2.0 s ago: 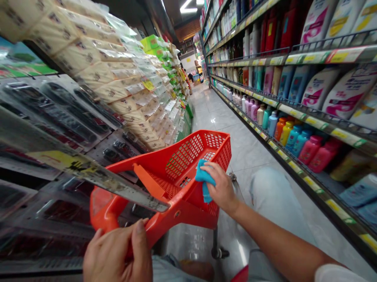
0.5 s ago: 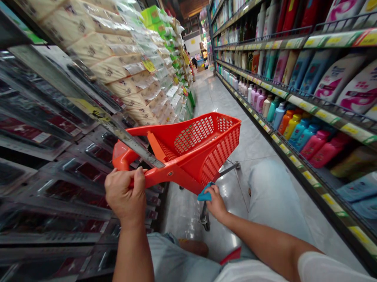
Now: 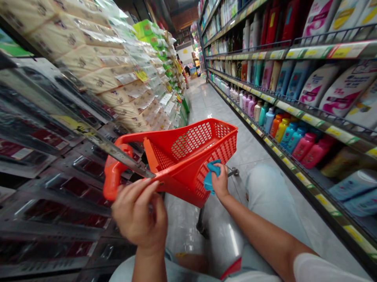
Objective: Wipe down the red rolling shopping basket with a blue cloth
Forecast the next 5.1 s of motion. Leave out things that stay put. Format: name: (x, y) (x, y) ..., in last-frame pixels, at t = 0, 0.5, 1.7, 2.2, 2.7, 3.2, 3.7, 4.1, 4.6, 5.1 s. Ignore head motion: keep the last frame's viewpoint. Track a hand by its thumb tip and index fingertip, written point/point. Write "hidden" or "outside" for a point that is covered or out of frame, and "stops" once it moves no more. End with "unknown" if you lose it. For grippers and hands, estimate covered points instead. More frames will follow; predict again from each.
red rolling shopping basket: (184, 159) (182, 156) (177, 159) (174, 166) (170, 172) (171, 176) (181, 182) (183, 177) (180, 171) (179, 169)
blue cloth: (211, 175) (218, 163) (213, 165) (216, 174) (210, 190) (239, 183) (263, 179) (260, 180) (245, 177) (242, 186)
left hand: (156, 188)/(159, 177) (188, 158)/(186, 163) (200, 152)/(198, 157) (198, 159)/(197, 163) (193, 167)/(191, 173) (193, 179)/(189, 185) (197, 188)/(192, 196) (182, 184)/(175, 197) (230, 213)/(225, 216) (221, 215)/(217, 226)
right hand: (214, 174)/(213, 167) (222, 160)/(221, 154) (220, 158)/(221, 152) (222, 166)/(221, 162) (216, 179)/(217, 175) (246, 171)/(246, 166) (260, 162)/(258, 156) (258, 164)/(257, 160) (245, 170)/(247, 165) (240, 178)/(241, 172)

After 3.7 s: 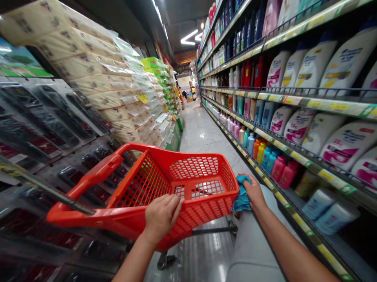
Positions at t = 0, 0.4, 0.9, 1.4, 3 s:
red rolling shopping basket: (168, 194) (170, 190) (168, 184) (167, 183) (178, 206)
blue cloth: (242, 195) (240, 197) (227, 194) (225, 203) (194, 163)
left hand: (181, 200)/(176, 209) (168, 197)/(160, 211) (210, 226)/(206, 229) (201, 227)/(197, 240) unknown
right hand: (239, 179)/(238, 174) (237, 181)/(238, 178) (227, 186)/(230, 182) (223, 194)/(225, 190) (196, 165)/(192, 160)

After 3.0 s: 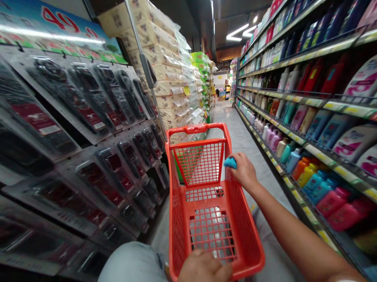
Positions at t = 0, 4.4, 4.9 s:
red rolling shopping basket: (206, 200) (196, 203) (197, 204)
blue cloth: (230, 163) (209, 240) (219, 251)
right hand: (232, 165)/(229, 159) (194, 231)/(197, 227) unknown

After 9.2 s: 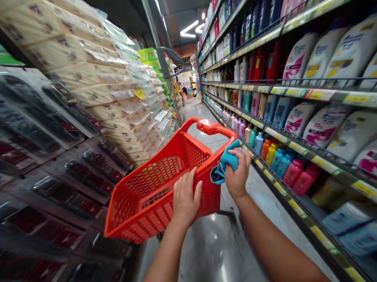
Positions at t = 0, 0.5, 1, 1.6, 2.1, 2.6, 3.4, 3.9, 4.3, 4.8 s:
red rolling shopping basket: (171, 182) (170, 182) (172, 178) (174, 197) (167, 208) (147, 224) (141, 232) (159, 222) (167, 203) (168, 199)
blue cloth: (226, 162) (236, 168) (234, 166) (218, 184) (249, 193) (246, 235) (212, 238) (202, 235) (197, 214) (216, 201)
left hand: (200, 182)/(196, 169) (181, 185)/(181, 189) (197, 216)/(196, 206) (172, 256)/(180, 261) unknown
right hand: (231, 162)/(229, 153) (232, 153)/(223, 148) (229, 160)/(219, 154) (224, 176)/(210, 175) (239, 171)/(225, 169) (233, 206)/(215, 205) (208, 208)/(199, 203) (202, 219)/(184, 215) (197, 203)/(186, 196) (216, 193)/(207, 184)

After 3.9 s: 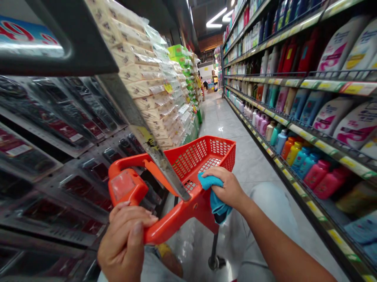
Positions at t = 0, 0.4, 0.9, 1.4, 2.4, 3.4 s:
red rolling shopping basket: (186, 176) (188, 172) (189, 170) (189, 169) (192, 162) (189, 163)
blue cloth: (214, 194) (211, 184) (227, 179) (234, 170) (198, 211) (240, 167)
right hand: (215, 185)/(202, 179) (211, 177)/(203, 170) (228, 173)/(221, 165) (236, 171)/(232, 161) (204, 216)/(197, 204) (245, 164)/(245, 159)

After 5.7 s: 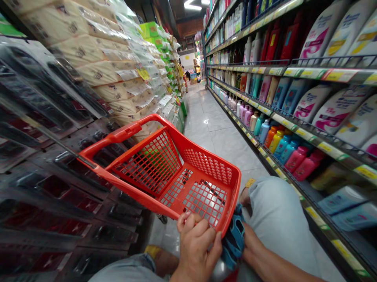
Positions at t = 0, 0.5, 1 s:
red rolling shopping basket: (180, 179) (179, 187) (186, 199)
blue cloth: hidden (259, 201) (239, 238)
left hand: (216, 231)/(216, 245) (210, 257)/(207, 273) (195, 273)/outside

